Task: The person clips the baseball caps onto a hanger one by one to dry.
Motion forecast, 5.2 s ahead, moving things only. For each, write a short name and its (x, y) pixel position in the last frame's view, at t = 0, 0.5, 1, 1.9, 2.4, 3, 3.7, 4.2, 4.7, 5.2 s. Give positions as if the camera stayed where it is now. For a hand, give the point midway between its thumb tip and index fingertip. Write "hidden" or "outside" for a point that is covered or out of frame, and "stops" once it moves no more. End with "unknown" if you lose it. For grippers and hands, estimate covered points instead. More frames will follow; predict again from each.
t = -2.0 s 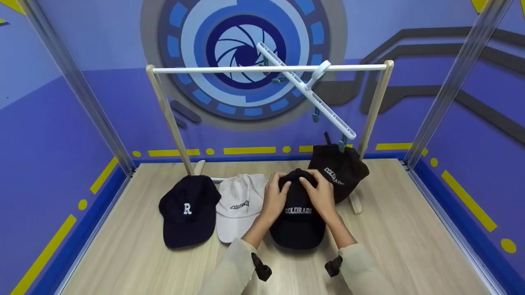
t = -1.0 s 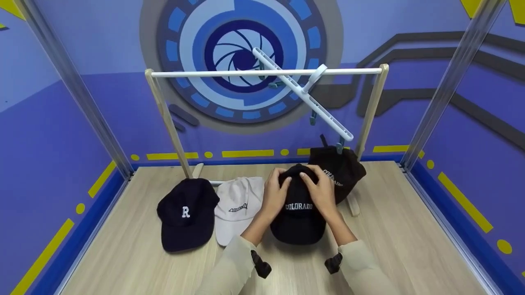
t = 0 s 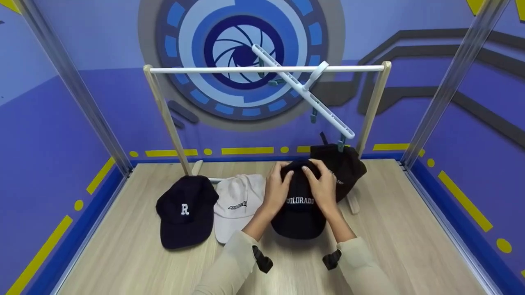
black COLORADO baseball cap: (299, 200) (301, 197) (300, 196) (303, 187) (302, 184) (299, 180) (301, 172) stops
left hand: (295, 170) (297, 166) (298, 167) (303, 155) (307, 151) (309, 150) (310, 143) (310, 142) (311, 140) (308, 131)
right hand: (308, 166) (311, 163) (312, 164) (317, 155) (321, 153) (319, 152) (320, 145) stops

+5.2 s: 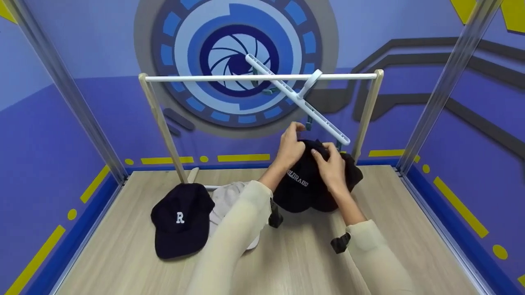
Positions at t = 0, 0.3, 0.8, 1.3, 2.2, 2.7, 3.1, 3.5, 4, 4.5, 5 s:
left hand: (304, 138) (306, 127) (314, 123) (317, 125) (316, 127) (316, 129) (316, 129) (316, 129) (313, 130) (310, 129) (310, 127)
right hand: (318, 152) (318, 153) (318, 154) (320, 157) (320, 155) (321, 146) (321, 144) (322, 144) (325, 149) (327, 155) (330, 154)

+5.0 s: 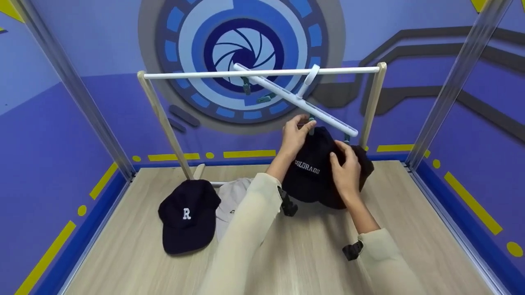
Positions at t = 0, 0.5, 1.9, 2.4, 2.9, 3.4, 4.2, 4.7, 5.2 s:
black COLORADO baseball cap: (308, 166) (316, 162) (305, 163) (305, 164) (304, 160) (303, 158) stops
left hand: (316, 122) (318, 121) (313, 124) (311, 126) (306, 131) (302, 137) (286, 169) (275, 182) (263, 187)
right hand: (336, 149) (342, 143) (336, 142) (337, 149) (324, 168) (315, 180) (307, 188) (302, 190) (302, 193)

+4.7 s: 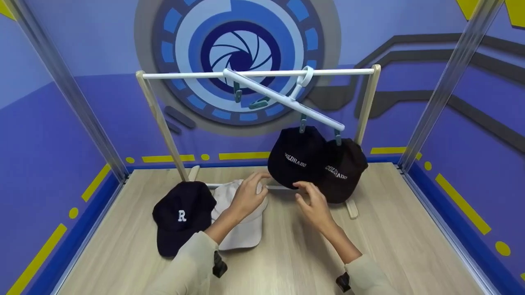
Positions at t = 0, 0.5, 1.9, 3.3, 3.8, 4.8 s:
left hand: (272, 184) (259, 189) (241, 198) (239, 194) (238, 191) (231, 185)
right hand: (298, 192) (298, 194) (285, 198) (264, 196) (260, 197) (260, 196)

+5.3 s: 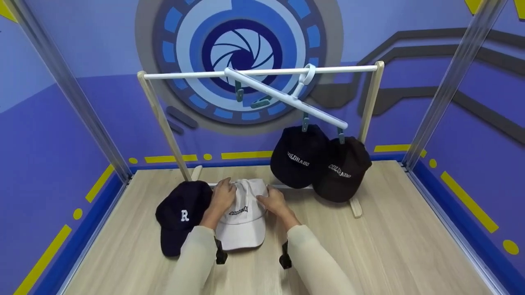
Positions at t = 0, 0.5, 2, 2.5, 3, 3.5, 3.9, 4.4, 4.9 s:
left hand: (236, 183) (235, 187) (240, 181) (242, 180) stops

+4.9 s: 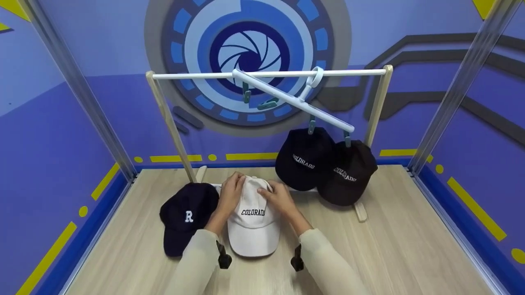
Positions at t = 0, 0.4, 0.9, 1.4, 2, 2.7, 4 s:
white COLORADO baseball cap: (253, 215) (253, 213) (254, 212) (254, 211) (255, 210) (257, 208) (261, 201)
left hand: (248, 180) (248, 178) (250, 175) (250, 173) (251, 171) (253, 170) (255, 163)
right hand: (262, 191) (261, 189) (263, 188) (264, 186) (265, 185) (267, 183) (270, 176)

